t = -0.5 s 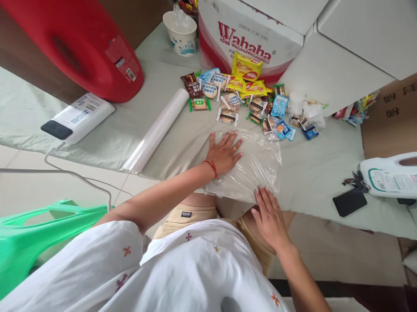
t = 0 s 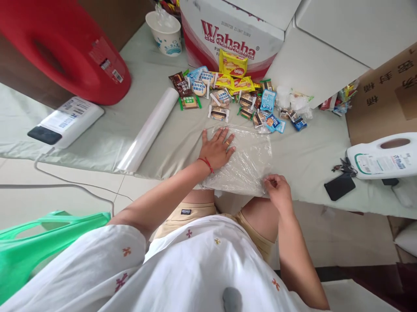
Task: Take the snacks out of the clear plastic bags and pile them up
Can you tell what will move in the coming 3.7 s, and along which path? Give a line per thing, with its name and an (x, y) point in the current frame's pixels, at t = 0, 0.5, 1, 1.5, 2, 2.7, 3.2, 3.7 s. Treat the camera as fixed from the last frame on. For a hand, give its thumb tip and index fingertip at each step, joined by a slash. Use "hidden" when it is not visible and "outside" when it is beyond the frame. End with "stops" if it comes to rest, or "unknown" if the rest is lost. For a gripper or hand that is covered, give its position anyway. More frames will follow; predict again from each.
yellow snack packet with red logo: (242, 84) (242, 84) (242, 84) (242, 84) (242, 81) (244, 152) (237, 153) (237, 153)
yellow snack packet with white back label: (233, 65) (233, 65) (233, 65) (233, 65) (233, 65) (233, 65) (233, 65) (231, 82)
left hand: (234, 147)/(235, 135) (235, 147)/(236, 135) (234, 145)/(235, 133) (231, 144)/(235, 134) (234, 148)/(234, 133) (227, 141)/(234, 132) stops
right hand: (266, 178)/(268, 179) (281, 180)/(286, 186) (212, 191)/(208, 187) (258, 143)/(255, 143) (245, 68)/(254, 78) (248, 137)/(252, 139) (247, 116)/(247, 119) (232, 90)/(237, 76)

